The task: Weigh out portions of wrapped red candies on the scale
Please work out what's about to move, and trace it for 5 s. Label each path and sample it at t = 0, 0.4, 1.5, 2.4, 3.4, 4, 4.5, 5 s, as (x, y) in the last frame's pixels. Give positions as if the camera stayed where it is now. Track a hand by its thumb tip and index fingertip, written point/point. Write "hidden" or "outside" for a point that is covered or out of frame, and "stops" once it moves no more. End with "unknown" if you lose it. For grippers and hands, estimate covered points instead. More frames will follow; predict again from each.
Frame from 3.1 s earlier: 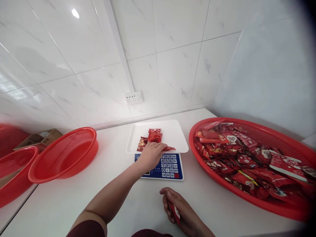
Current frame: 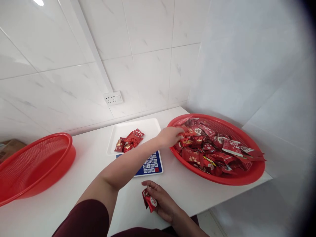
red plastic colander basket: (34, 166) (34, 166) (30, 167) (51, 160) (75, 150) stops
pair of red candies with white logos: (150, 200) (149, 204) (141, 202) (140, 202) (140, 207) stops
handful of red wrapped candies: (127, 143) (127, 143) (127, 143) (127, 143) (122, 133) (41, 175) stops
small orange-red candy: (182, 135) (146, 150) (144, 147) (144, 147) (144, 147) (144, 147) hidden hidden
red candy with white flower pattern: (139, 134) (139, 134) (139, 134) (139, 134) (139, 134) (139, 134) (130, 130) (120, 125)
left hand: (181, 137)/(182, 138) (144, 150)/(146, 149) (66, 171)/(52, 164) (95, 165)/(90, 154) (125, 136)/(128, 129) (134, 150)/(133, 133) (148, 138)/(148, 133) (122, 126)/(122, 122)
right hand: (147, 186)/(144, 185) (145, 189)/(142, 187) (144, 188)/(142, 186) (144, 188)/(141, 185) (142, 191)/(139, 188) stops

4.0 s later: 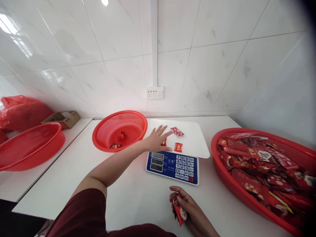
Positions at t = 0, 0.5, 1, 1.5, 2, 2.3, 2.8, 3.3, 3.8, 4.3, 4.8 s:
pair of red candies with white logos: (180, 211) (179, 212) (180, 214) (179, 212) (170, 138) (164, 137) stops
red candy with white flower pattern: (177, 132) (168, 125) (159, 120) (110, 139) stops
left hand: (172, 149)/(172, 130) (188, 141)/(187, 135) (163, 121)/(162, 116) (133, 146)/(131, 142) (114, 147)/(111, 139) (130, 142)/(129, 131) (148, 158)/(156, 154) (141, 148)/(147, 142) (140, 146)/(145, 141) (140, 147)/(145, 141) (137, 148)/(142, 142)
right hand: (176, 195)/(170, 189) (176, 195)/(170, 189) (177, 196)/(170, 190) (176, 194)/(170, 189) (173, 135)/(170, 131) (168, 140)/(165, 133) (234, 155)/(230, 141) (248, 151)/(242, 148) (279, 151)/(267, 145) (268, 158)/(264, 152) (189, 140)/(192, 131)

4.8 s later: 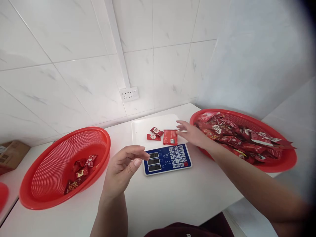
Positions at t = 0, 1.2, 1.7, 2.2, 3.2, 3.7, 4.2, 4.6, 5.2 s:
red candy with gold label: hidden hidden (179, 138) (150, 145) stops
small shiny red candy: hidden hidden hidden hidden hidden (227, 139) (204, 168) (176, 203) (148, 152)
left hand: (139, 159)/(143, 150) (145, 156)/(149, 149) (137, 157)/(142, 149) (128, 159)/(133, 150) (123, 150)/(128, 147) (138, 177)/(139, 170) (162, 187)/(162, 179) (176, 204)/(176, 200) (150, 154)/(149, 154)
right hand: (177, 131)/(175, 123) (229, 131)/(224, 126) (178, 130)/(175, 124) (159, 132)/(157, 126) (221, 145)/(223, 137) (221, 142)/(221, 138) unknown

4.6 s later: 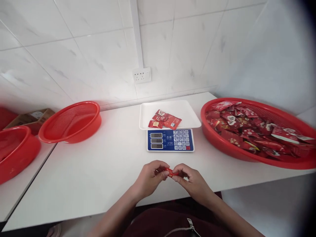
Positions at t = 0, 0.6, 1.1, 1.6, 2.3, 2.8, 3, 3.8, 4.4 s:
red plastic colander basket: (70, 122) (70, 122) (70, 122) (70, 122) (70, 122) (71, 122) (88, 125) (108, 123) (108, 123)
pair of red candies with white logos: (160, 116) (160, 116) (160, 116) (160, 116) (160, 116) (160, 116) (160, 116) (159, 112) (159, 108)
small shiny red candy: (170, 172) (152, 128) (156, 122) (156, 122) (156, 122) (156, 122) (156, 122) hidden hidden
left hand: (170, 171)/(170, 170) (153, 130)/(152, 130) (144, 126)/(143, 119) (152, 157)/(155, 156) (150, 151)/(154, 148) (101, 123)/(92, 120) (120, 127)/(115, 121) (171, 124)/(170, 113) (163, 108)/(157, 108)
right hand: (172, 174)/(172, 176) (173, 170)/(171, 167) (175, 168)/(171, 168) (173, 168)/(170, 169) (174, 168)/(170, 168) (177, 168)/(172, 169) stops

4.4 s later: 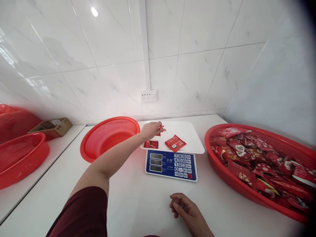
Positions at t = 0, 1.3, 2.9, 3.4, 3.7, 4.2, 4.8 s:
pair of red candies with white logos: (160, 130) (108, 147) stops
flat red square packet: (175, 143) (180, 140) (119, 146) stops
left hand: (165, 129)/(160, 128) (183, 143)/(179, 140) (162, 153)/(164, 146) (156, 150)/(159, 145) (156, 150)/(159, 143) (159, 150)/(162, 143) (161, 152)/(164, 145)
right hand: (174, 201)/(170, 200) (174, 202)/(169, 199) (255, 163)/(245, 152) (232, 146)/(240, 132) (252, 161)/(241, 151) (246, 163)/(243, 154) (260, 153)/(257, 149)

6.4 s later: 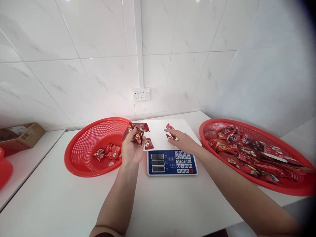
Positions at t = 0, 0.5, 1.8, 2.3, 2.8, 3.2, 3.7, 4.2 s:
pink-red patterned candy: (170, 128) (170, 135) stops
small dark red candy: (171, 136) hidden (170, 143) stops
orange-red packet with gold print: hidden hidden (216, 144) (237, 131) (160, 141) stops
right hand: (169, 139)/(164, 130) (152, 158)/(147, 144) (225, 151)/(218, 140) (235, 133)/(229, 126) (180, 147)/(171, 139) (241, 160)/(235, 150) (250, 158)/(241, 149) (258, 147)/(259, 139)

